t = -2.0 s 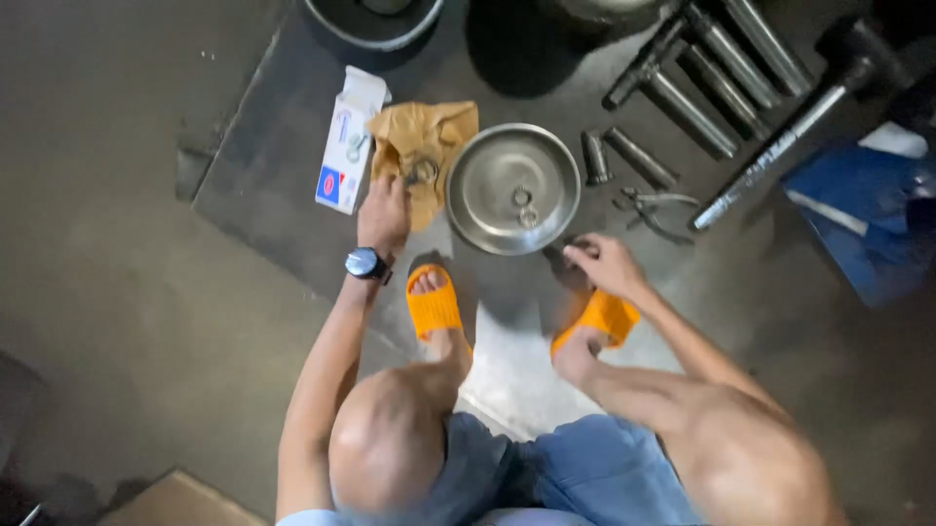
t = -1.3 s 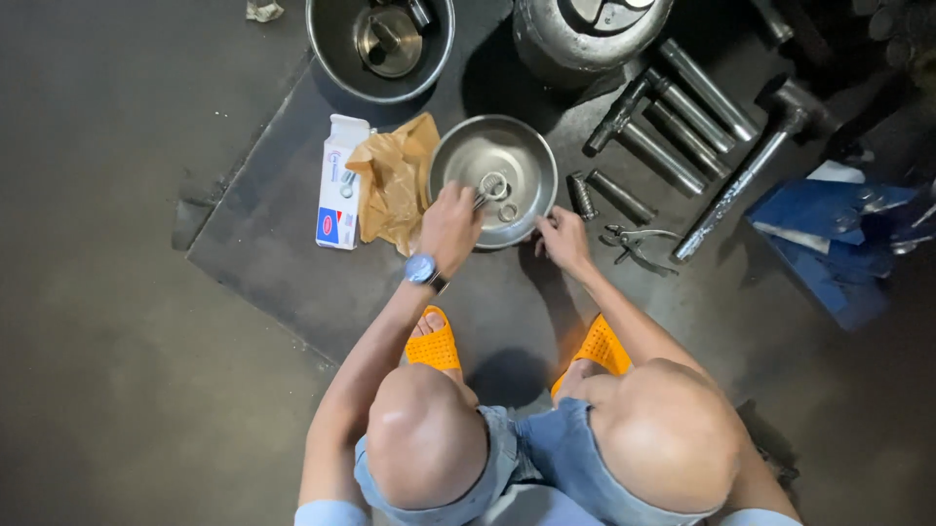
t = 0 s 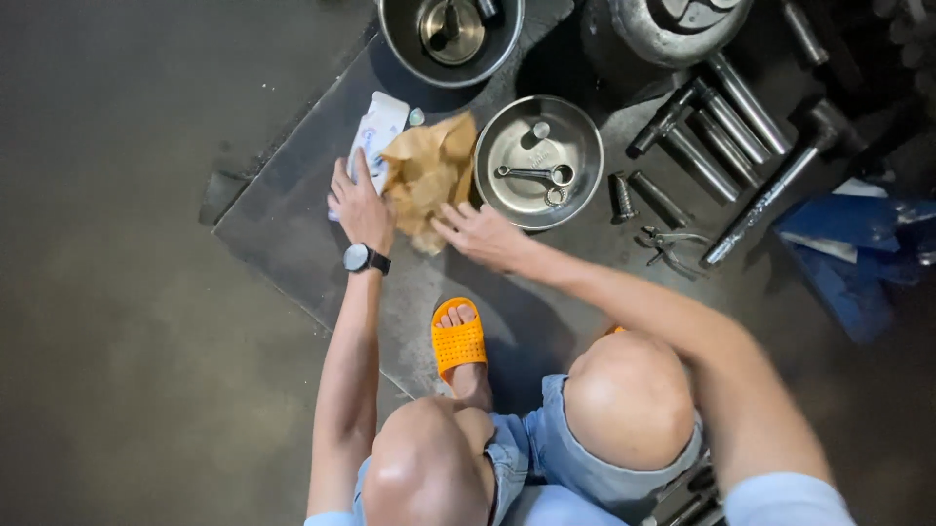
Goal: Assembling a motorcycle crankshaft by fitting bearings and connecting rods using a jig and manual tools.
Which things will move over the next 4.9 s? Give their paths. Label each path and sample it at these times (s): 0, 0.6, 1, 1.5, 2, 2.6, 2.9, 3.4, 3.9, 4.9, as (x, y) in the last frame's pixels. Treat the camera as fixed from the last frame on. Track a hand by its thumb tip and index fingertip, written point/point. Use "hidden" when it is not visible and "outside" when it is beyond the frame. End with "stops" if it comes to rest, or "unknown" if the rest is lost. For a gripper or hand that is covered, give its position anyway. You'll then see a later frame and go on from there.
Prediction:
brown wrapping paper: (429, 178) (404, 229) (483, 226) (559, 184) (649, 206) (609, 128) (471, 114) (215, 299) (299, 182) hidden
white and blue cardboard box: (371, 149) (360, 172) (360, 172) (467, 233) (519, 246) (553, 177) (476, 155) (228, 301) (302, 197) (377, 117)
small white wrapper scrap: (415, 117) (415, 117) (415, 117) (415, 117) (415, 117) (415, 117) (415, 117) (341, 247) (354, 184) hidden
left hand: (386, 198)/(356, 151) (393, 238)/(380, 227) (414, 204)/(369, 169) (514, 222)/(486, 179) (551, 236)/(571, 182) (567, 191)/(550, 113) (500, 182)/(475, 101) (271, 314)/(213, 305) (338, 216)/(285, 178) (398, 161)/(358, 93)
right hand: (456, 235)/(434, 222) (419, 239)/(415, 209) (497, 229)/(493, 216) (522, 187)/(543, 169) (590, 226)/(577, 221) (572, 193)/(569, 153) (461, 146)/(473, 119) (331, 264)/(301, 244) (330, 165)/(320, 161) (376, 134)/(375, 121)

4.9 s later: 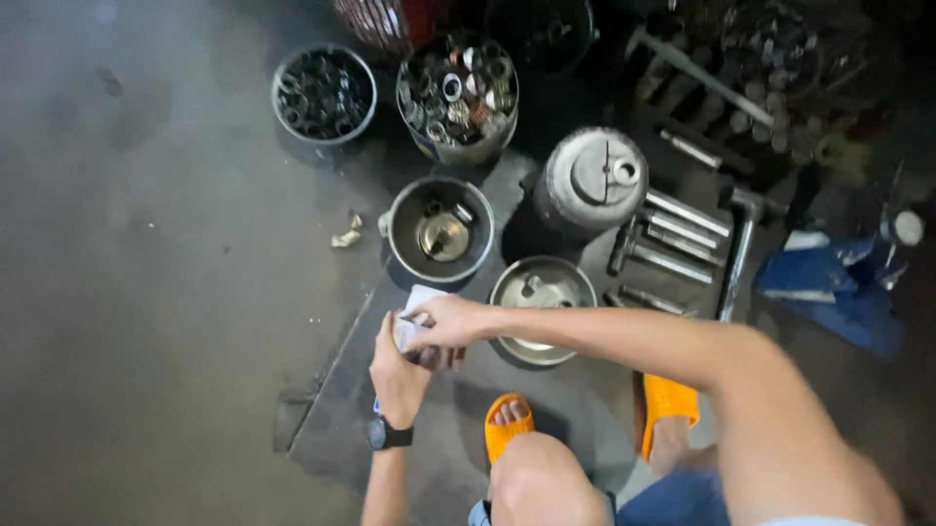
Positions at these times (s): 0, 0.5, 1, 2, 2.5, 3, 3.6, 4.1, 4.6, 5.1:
white and blue cardboard box: (409, 330) outside hidden hidden hidden hidden hidden hidden hidden hidden
shallow steel pan: (543, 310) (543, 310) (543, 310) (543, 310) (543, 310) (536, 309) (468, 343) (469, 335) stops
tub of needle bearing cages: (456, 96) (456, 96) (456, 96) (531, 42) (546, 33) hidden hidden hidden hidden hidden
heavy cylindrical steel jig: (594, 181) (594, 181) (594, 181) (594, 181) (594, 181) (594, 181) (594, 181) (594, 181) (584, 182) (573, 173)
left hand: (428, 350)/(388, 313) outside unknown
right hand: (415, 347)/(408, 332) (669, 316)/(658, 310) (619, 267)/(606, 258) (598, 25)/(601, 35) (589, 25)/(607, 26) unknown

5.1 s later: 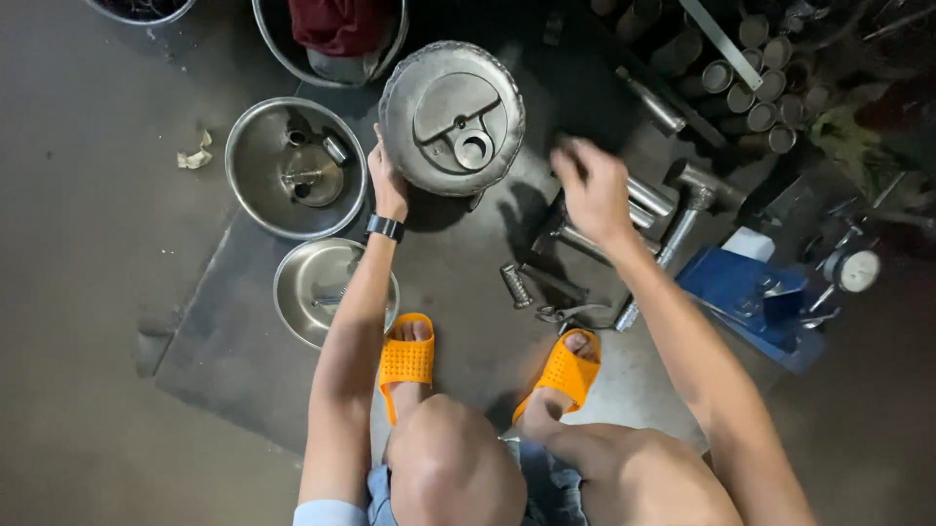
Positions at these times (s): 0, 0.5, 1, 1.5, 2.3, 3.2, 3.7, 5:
heavy cylindrical steel jig: (450, 120) (448, 171) (449, 170) (495, 174) (428, 186) (461, 180) (452, 181) (453, 186)
round steel crankshaft half: (459, 123) (451, 169) (458, 168) (492, 193) (420, 198) (463, 194) (453, 193) (453, 193)
short steel crank pin: (355, 263) (355, 263) (355, 263) (355, 263) (355, 263) (355, 263) (355, 263) (463, 333)
left hand: (380, 130)/(405, 133) (413, 214)/(424, 200) (414, 223)/(419, 205) (492, 230)/(457, 149) (431, 249)/(411, 228) (481, 245)/(457, 145) (491, 227)/(438, 155) (454, 317)/(466, 327)
right hand: (555, 157)/(554, 154) (484, 87)/(449, 101) (463, 170)/(468, 113) (676, 105)/(688, 92) (797, 90)/(804, 88) (794, 90)/(793, 79) (579, 193)/(567, 181) (451, 351)/(450, 323)

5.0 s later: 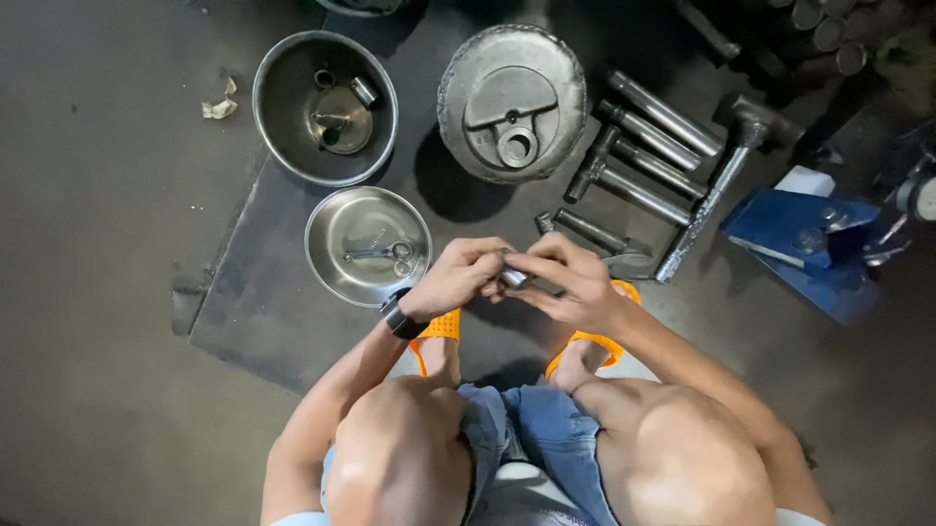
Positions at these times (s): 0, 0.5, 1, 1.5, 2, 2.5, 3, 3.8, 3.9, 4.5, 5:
short steel crank pin: (513, 275) (588, 248) (553, 244) (540, 180) (520, 150) (516, 132) stops
left hand: (505, 258)/(517, 268) (540, 178)/(510, 63) (533, 162)/(510, 64) (524, 196)/(520, 159) (509, 146)/(519, 145) (504, 121)/(506, 119) (505, 130)/(505, 119) (506, 142)/(506, 125) stops
right hand: (509, 288)/(509, 257) (597, 261)/(589, 229) (557, 260)/(557, 219) (535, 184)/(541, 154) (519, 156)/(527, 141) (521, 148)/(527, 137) (519, 153)/(530, 134) stops

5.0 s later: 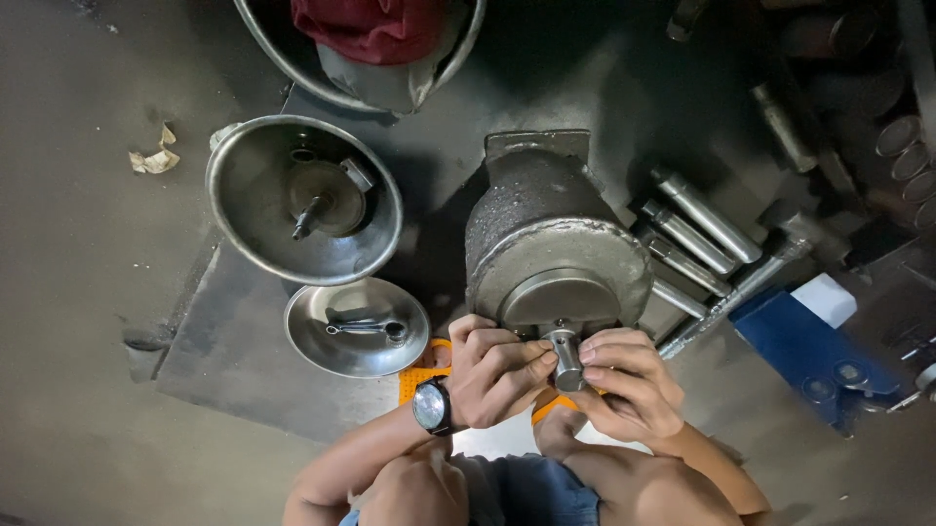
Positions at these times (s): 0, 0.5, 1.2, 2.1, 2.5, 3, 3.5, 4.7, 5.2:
short steel crank pin: (567, 361) (566, 362) (567, 363) (568, 364) (570, 363) (614, 397) (662, 516) hidden (563, 483)
steel-handled hammer: (743, 288) (743, 288) (743, 288) (743, 288) (743, 288) (743, 288) (751, 289) (628, 442) outside
left hand: (551, 376)/(553, 354) (553, 377)/(555, 354) (553, 377)/(553, 356) (552, 380)/(553, 355) (550, 376)/(556, 353) (533, 355)/(568, 335) (576, 364)/(581, 364) (575, 378)/(575, 368) (571, 363)/(573, 351)
right hand: (561, 386)/(587, 372) (559, 385)/(587, 373) (562, 386)/(591, 373) (559, 385)/(590, 373) (560, 382)/(589, 370) (734, 330)/(741, 323) (764, 269)/(776, 269) (626, 463)/(645, 436) outside/(668, 510)

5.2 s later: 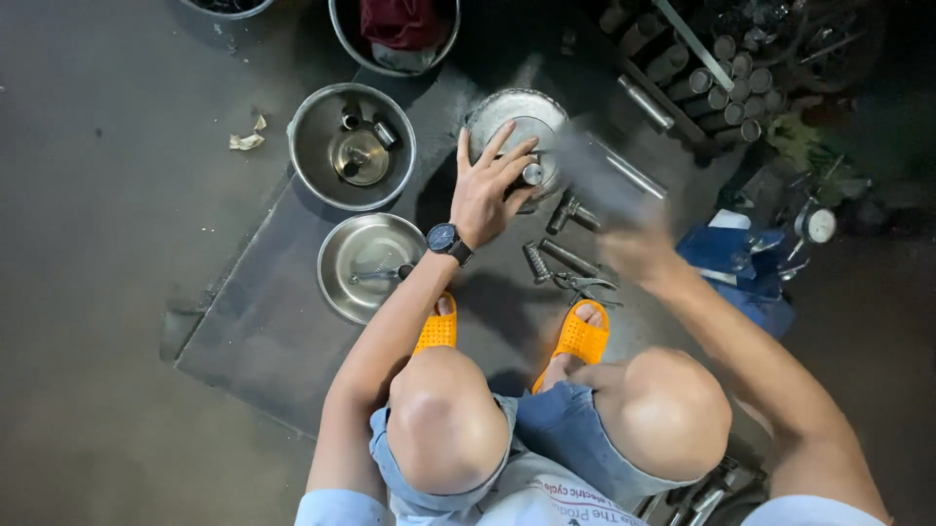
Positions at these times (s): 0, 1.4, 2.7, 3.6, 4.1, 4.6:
round steel crankshaft half: (524, 152) (524, 152) (524, 152) (528, 138) (568, 146) (577, 87)
short steel crank pin: (532, 174) (578, 140) (578, 140) hidden hidden (642, 87)
steel-handled hammer: (607, 190) (660, 253) (737, 174) stops
dark red rag: (401, 23) hidden outside (569, 165) (594, 185) (693, 236)
left hand: (537, 186)/(534, 160) (540, 183)/(542, 152) (565, 17)/outside (502, 132)/(504, 111) (601, 137)/(579, 153) (585, 73)/(587, 23)
right hand: (604, 198)/(610, 210) (639, 223)/(632, 254) (714, 39)/(674, 24) (535, 137)/(565, 128) (589, 171)/(591, 167) (781, 186)/(716, 194)

